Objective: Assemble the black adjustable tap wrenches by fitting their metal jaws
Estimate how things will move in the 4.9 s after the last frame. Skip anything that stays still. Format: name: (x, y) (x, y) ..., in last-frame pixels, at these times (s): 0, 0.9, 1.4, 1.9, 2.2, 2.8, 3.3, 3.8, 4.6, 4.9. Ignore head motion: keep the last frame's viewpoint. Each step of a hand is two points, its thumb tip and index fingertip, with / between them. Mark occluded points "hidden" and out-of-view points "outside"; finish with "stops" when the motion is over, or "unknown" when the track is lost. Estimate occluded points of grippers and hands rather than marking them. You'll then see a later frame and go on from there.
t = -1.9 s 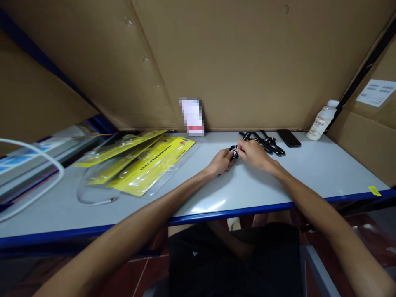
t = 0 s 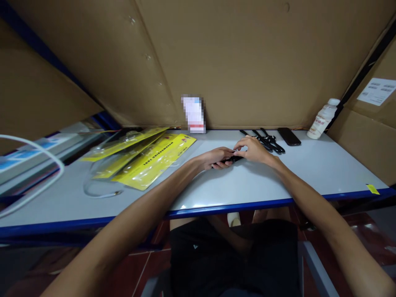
left hand: (237, 158)/(234, 158) (235, 160)/(235, 159) (236, 160)/(238, 164) (233, 161)/(241, 162) stops
right hand: (235, 153)/(235, 151) (235, 150)/(235, 154) (236, 157)/(240, 162) (238, 161)/(241, 163) (240, 160)/(235, 155) (243, 161)/(232, 159) (241, 161)/(236, 161) (241, 160)/(237, 160) (242, 163)/(237, 163) (242, 161)/(233, 157)

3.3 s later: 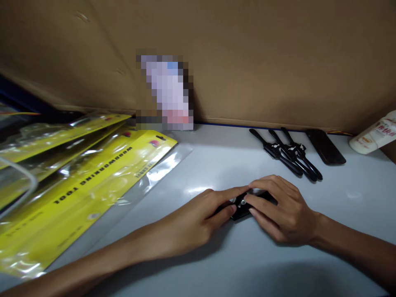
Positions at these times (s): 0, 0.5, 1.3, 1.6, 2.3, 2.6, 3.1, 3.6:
black two-handled tool: (242, 206) (242, 206) (241, 206) (241, 207) (242, 208) (240, 205) (234, 159) (237, 160)
left hand: (240, 207)/(258, 192) (241, 207)/(258, 193) (242, 207)/(260, 195) (238, 206)/(256, 194) (241, 208)/(250, 214) (239, 205)/(251, 200) (235, 187)/(222, 150) (232, 194)/(245, 171)
right hand: (256, 207)/(246, 203) (256, 205)/(247, 202) (258, 212)/(247, 210) (257, 206)/(240, 199) (247, 206)/(250, 209) (243, 203)/(248, 201) (306, 151)/(309, 157) (303, 166)/(313, 171)

